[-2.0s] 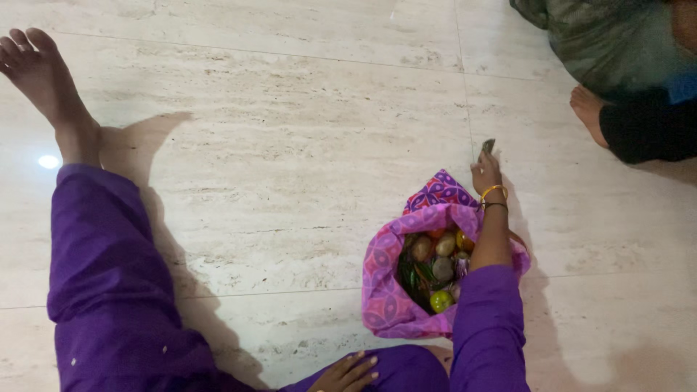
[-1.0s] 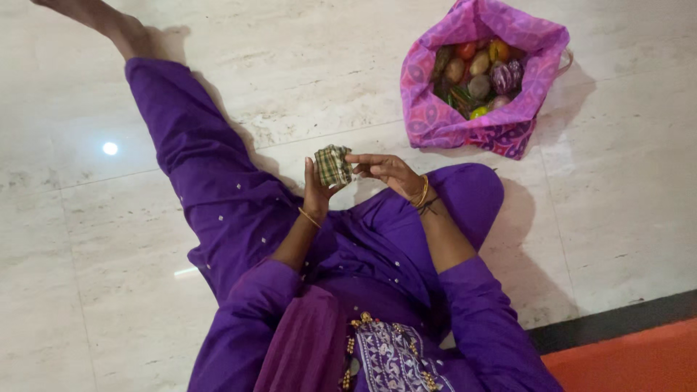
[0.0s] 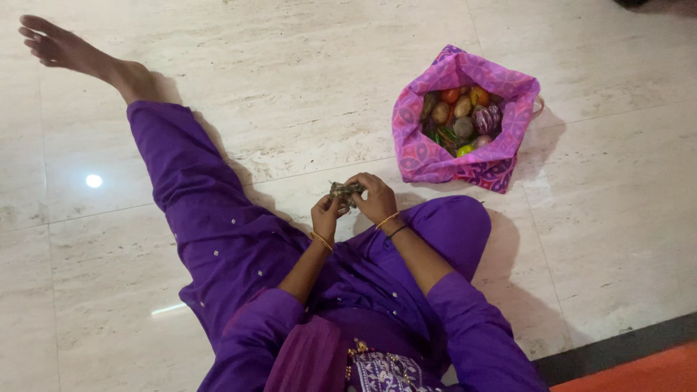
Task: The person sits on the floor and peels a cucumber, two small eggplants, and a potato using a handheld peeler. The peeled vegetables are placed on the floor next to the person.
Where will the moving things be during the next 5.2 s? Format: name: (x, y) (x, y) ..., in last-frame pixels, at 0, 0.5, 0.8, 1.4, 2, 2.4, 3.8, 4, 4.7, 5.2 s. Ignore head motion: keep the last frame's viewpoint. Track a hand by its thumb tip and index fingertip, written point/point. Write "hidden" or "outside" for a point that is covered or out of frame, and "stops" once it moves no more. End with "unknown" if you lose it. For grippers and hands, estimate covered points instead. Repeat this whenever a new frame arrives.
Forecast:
small green checked cloth: (345, 193) (352, 170) (415, 130) (410, 158) (407, 154) hidden (403, 166) (391, 171) (335, 205) (346, 165)
pink patterned cloth bag of vegetables: (465, 120) (465, 120) (465, 120) (463, 121) (449, 128) stops
green cucumber: hidden hidden hidden hidden hidden hidden (416, 118) (401, 118) (311, 160) (303, 194)
left hand: (338, 195)/(343, 195) (329, 198)/(339, 194) (340, 224)/(344, 221) (353, 233)/(352, 225) (353, 230)/(353, 221) (354, 231)/(353, 220) (311, 233)/(297, 236) (308, 241)/(292, 244) (304, 172)/(304, 161) (288, 183)/(307, 185)
right hand: (353, 192)/(350, 183) (359, 179)/(358, 165) (419, 137)/(423, 132) (410, 162)/(417, 154) (407, 154)/(416, 153) (413, 119)/(418, 102) (407, 158)/(415, 150) (395, 161)/(403, 152) (328, 202)/(331, 196) (342, 170)/(354, 141)

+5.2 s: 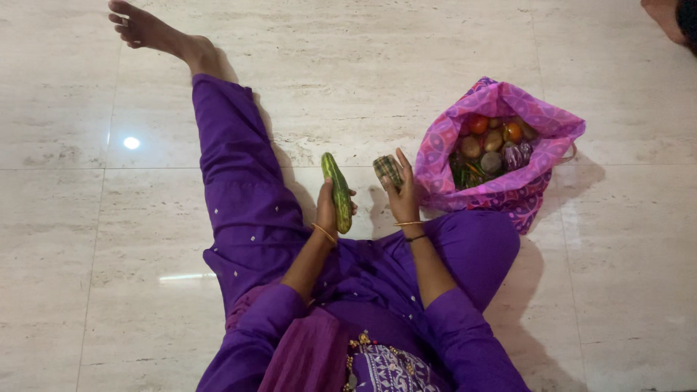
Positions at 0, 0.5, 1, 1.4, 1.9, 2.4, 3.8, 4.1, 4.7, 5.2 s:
small green checked cloth: (388, 171) (373, 173) (356, 176) (357, 173) (345, 204) (380, 182) (382, 179) (364, 191) (385, 177) (354, 198)
green cucumber: (339, 193) (338, 184) (353, 194) (362, 190) (339, 184) (363, 196) (367, 205) (347, 196) (371, 206) (347, 194)
left hand: (327, 179)/(344, 185) (322, 182)/(337, 182) (344, 187)/(359, 192) (342, 180)/(365, 191) (319, 177)/(344, 185) (344, 184)/(373, 190) (365, 194)/(377, 206) (332, 185)/(348, 187) (367, 197)/(378, 201) (337, 182)/(354, 186)
right hand: (383, 175)/(400, 149) (343, 211)/(329, 197) (366, 188)/(356, 176) (365, 184)/(362, 174) (348, 209)/(345, 201) (372, 182)/(376, 172) (376, 181)/(378, 171) (358, 197)/(356, 185) (379, 177)/(381, 166) (352, 203)/(346, 190)

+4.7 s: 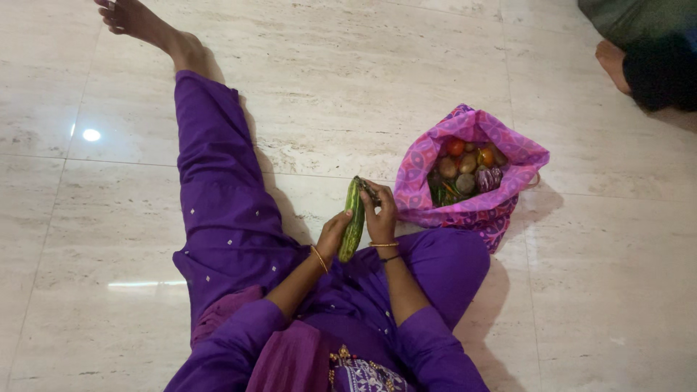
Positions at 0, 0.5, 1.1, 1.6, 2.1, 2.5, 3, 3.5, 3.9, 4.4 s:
small green checked cloth: (368, 192) (337, 210) (338, 209) (355, 196) (338, 214) (365, 195) (339, 213) (374, 189) (337, 217) (369, 189)
green cucumber: (352, 220) (328, 207) (329, 207) (342, 214) (322, 203) (343, 211) (325, 208) (346, 217) (319, 203) (349, 224)
left hand: (348, 211)/(358, 216) (319, 193)/(335, 199) (313, 195)/(333, 201) (330, 202)/(345, 216) (303, 194)/(332, 210) (326, 201)/(347, 208) (314, 197)/(322, 199) (332, 206)/(356, 215) (303, 193)/(324, 193) (344, 210)/(356, 222)
right hand: (362, 191)/(365, 181) (335, 215)/(330, 202) (334, 215)/(331, 202) (351, 198)/(353, 188) (335, 221)/(332, 208) (359, 197)/(362, 187) (336, 219)/(331, 204) (367, 191)/(370, 181) (331, 221)/(328, 208) (364, 192)/(367, 182)

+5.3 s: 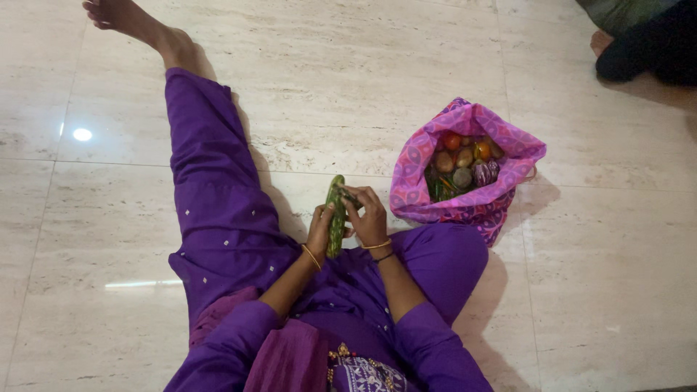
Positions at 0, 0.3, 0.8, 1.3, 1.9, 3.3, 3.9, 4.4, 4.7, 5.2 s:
small green checked cloth: (350, 197) (349, 200) (329, 214) (324, 220) (355, 196) (324, 225) (360, 192) (327, 224) (344, 201) (321, 227)
green cucumber: (335, 216) (335, 218) (316, 206) (303, 202) (341, 219) (288, 201) (344, 227) (292, 202) (331, 218) (297, 201)
left hand: (330, 205)/(335, 207) (321, 203)/(341, 211) (315, 195)/(318, 199) (292, 194)/(304, 192) (332, 205)/(347, 217) (272, 199)/(293, 199) (333, 215)/(346, 225) (277, 199)/(288, 197) (322, 209)/(333, 215) (281, 193)/(299, 194)
right hand: (345, 199)/(344, 186) (342, 202)/(342, 191) (330, 220)/(322, 205) (320, 227)/(315, 213) (351, 197)/(353, 188) (321, 234)/(313, 218) (353, 193)/(354, 182) (321, 232)/(315, 218) (339, 207)/(337, 195) (317, 235)/(309, 222)

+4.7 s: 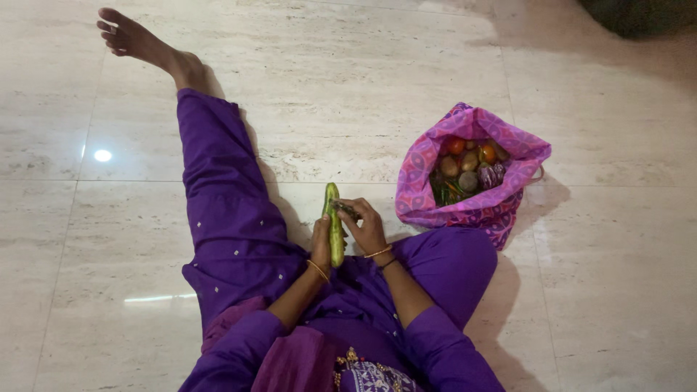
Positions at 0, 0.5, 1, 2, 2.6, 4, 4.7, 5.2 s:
small green checked cloth: (345, 208) (323, 234) (351, 203) (356, 200) (324, 231) (367, 192) (328, 233) (361, 198)
green cucumber: (334, 224) (300, 210) (337, 230) (341, 227) (305, 218) (344, 232) (313, 218) (342, 233)
left hand: (324, 216)/(336, 222) (285, 202)/(302, 202) (321, 216)/(347, 226) (338, 221)/(346, 224) (302, 206)/(311, 210) (331, 215)/(353, 221) (301, 204)/(308, 204) (337, 218)/(349, 224)
right hand: (340, 213)/(338, 202) (320, 243)/(311, 229) (345, 204)/(343, 192) (349, 201)/(349, 189) (321, 238)/(312, 225) (361, 196)/(363, 184) (327, 239)/(317, 227) (356, 199)/(358, 189)

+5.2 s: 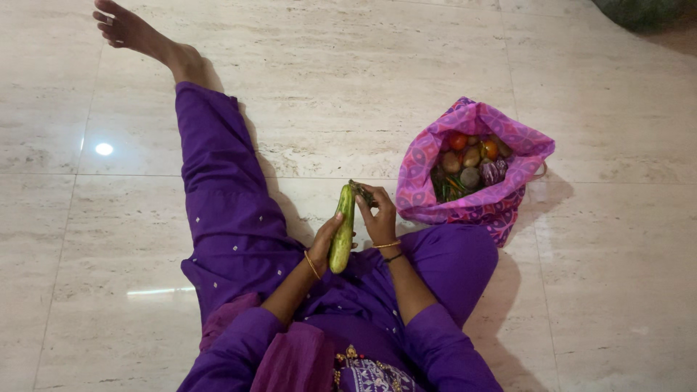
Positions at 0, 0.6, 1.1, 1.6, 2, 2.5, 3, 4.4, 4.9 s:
small green checked cloth: (363, 194) (327, 227) (344, 204) (325, 222) (358, 194) (326, 228) (347, 203) (327, 223) (348, 199)
green cucumber: (343, 229) (301, 215) (342, 240) (314, 215) (342, 229) (308, 211) (330, 223) (310, 208) (332, 220)
left hand: (338, 214)/(350, 220) (282, 204)/(305, 197) (327, 219)/(350, 230) (303, 205)/(323, 205) (330, 216)/(352, 226) (291, 206)/(313, 204) (314, 213)/(334, 216) (297, 211)/(317, 212) (319, 212)/(342, 219)
right hand: (358, 195)/(359, 185) (326, 232)/(318, 220) (343, 211)/(339, 197) (325, 228)/(317, 214) (353, 195)/(353, 185) (324, 235)/(314, 222) (341, 205)/(339, 193) (324, 230)/(318, 216) (344, 202)/(343, 191)

